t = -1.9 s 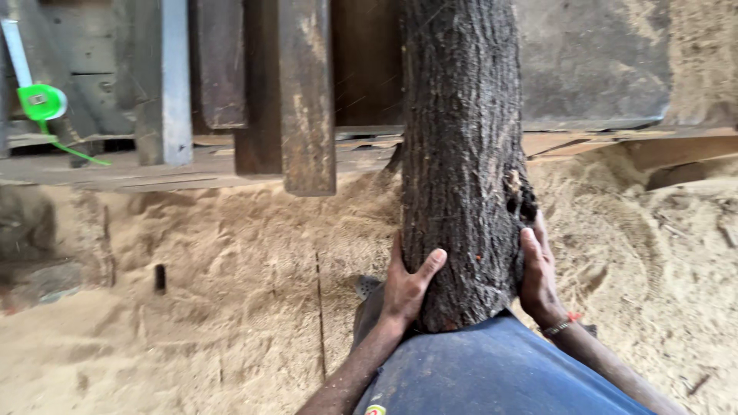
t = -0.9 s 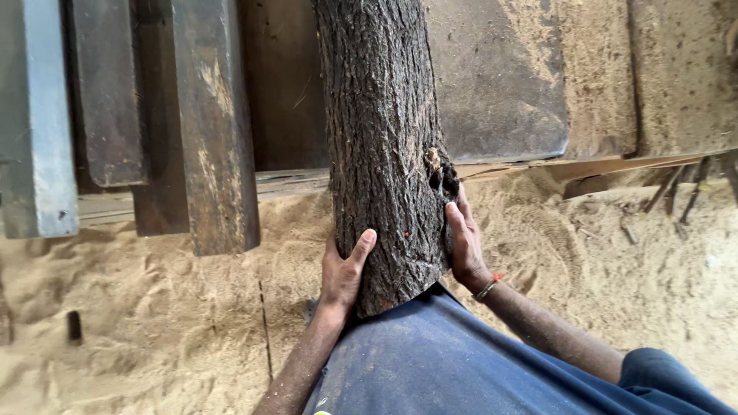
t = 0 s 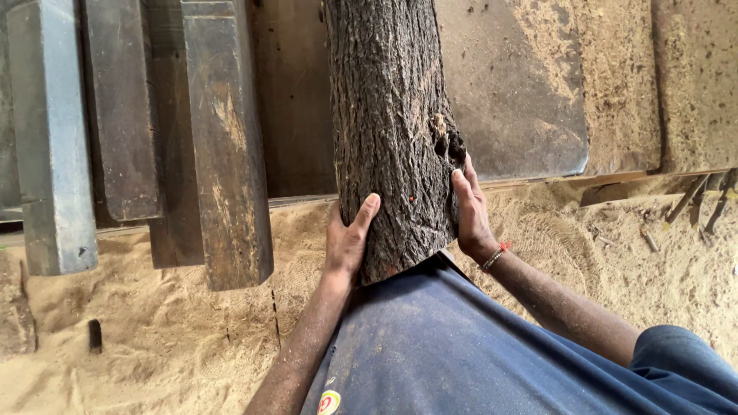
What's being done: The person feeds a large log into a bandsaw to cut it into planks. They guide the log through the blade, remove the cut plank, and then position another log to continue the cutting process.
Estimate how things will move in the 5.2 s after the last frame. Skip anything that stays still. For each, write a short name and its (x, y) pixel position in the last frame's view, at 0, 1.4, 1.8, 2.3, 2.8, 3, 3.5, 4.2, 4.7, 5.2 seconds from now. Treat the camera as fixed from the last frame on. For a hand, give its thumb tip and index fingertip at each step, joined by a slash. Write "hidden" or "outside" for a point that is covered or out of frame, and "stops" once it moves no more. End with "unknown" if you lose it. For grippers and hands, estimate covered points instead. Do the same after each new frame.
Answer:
large log with dark bark: (392, 133) (376, 81) (371, 72) (367, 67) (369, 62) (368, 64) (372, 65) (369, 30) (368, 26) (367, 36)
left hand: (374, 205)/(342, 186) (345, 108)/(321, 117) (338, 77)/(317, 92) (335, 58)/(310, 75) (317, 72)/(310, 79) (308, 72)/(315, 76) (312, 71)/(312, 73) (311, 64)/(314, 61) stops
right hand: (459, 173)/(464, 149) (428, 81)/(439, 66) (423, 55)/(434, 42) (415, 43)/(426, 29) (420, 39)/(434, 31) (420, 39)/(435, 31) (422, 34)/(435, 26) (419, 21)/(427, 12) stops

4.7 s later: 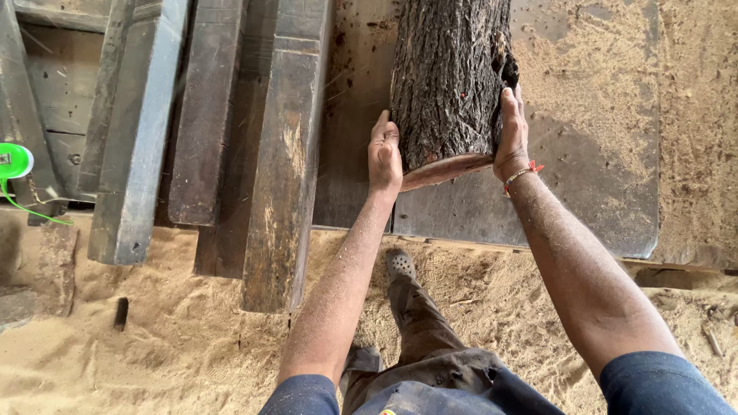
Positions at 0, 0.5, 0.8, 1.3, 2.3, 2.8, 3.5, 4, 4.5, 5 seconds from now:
left hand: (386, 129)/(386, 112) (389, 125)/(387, 109) (389, 123)/(387, 108) (388, 122)/(388, 105) (389, 117)/(385, 107) (386, 116)/(384, 106) (388, 112)/(386, 103) (389, 112)/(385, 103) (389, 115)/(385, 105) (407, 104)/(381, 115)

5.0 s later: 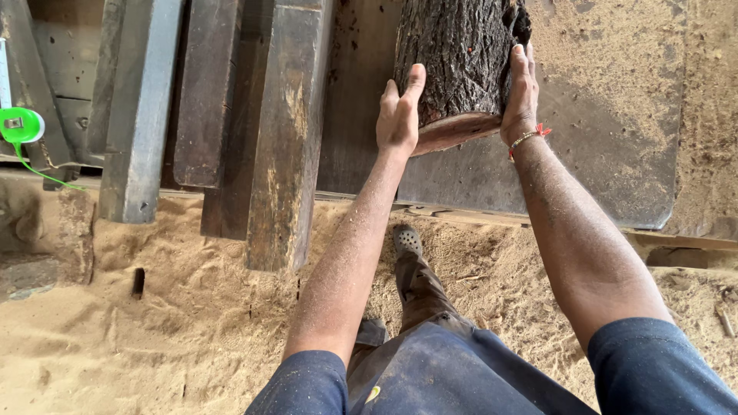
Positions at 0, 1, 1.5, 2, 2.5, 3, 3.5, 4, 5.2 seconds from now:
left hand: (414, 70)/(387, 84) (395, 93)/(391, 75) (397, 93)/(392, 76) (396, 91)/(392, 74) (397, 90)/(392, 73) (396, 90)/(391, 74) (396, 84)/(391, 71) (394, 75)/(389, 63) (397, 59)/(391, 48)
right hand: (521, 52)/(531, 41) (522, 53)/(530, 44) (526, 53)/(531, 43) (525, 53)/(533, 45) (525, 53)/(533, 46) (522, 53)/(529, 45) (521, 50)/(529, 41) (522, 45)/(527, 36) (525, 31)/(521, 22)

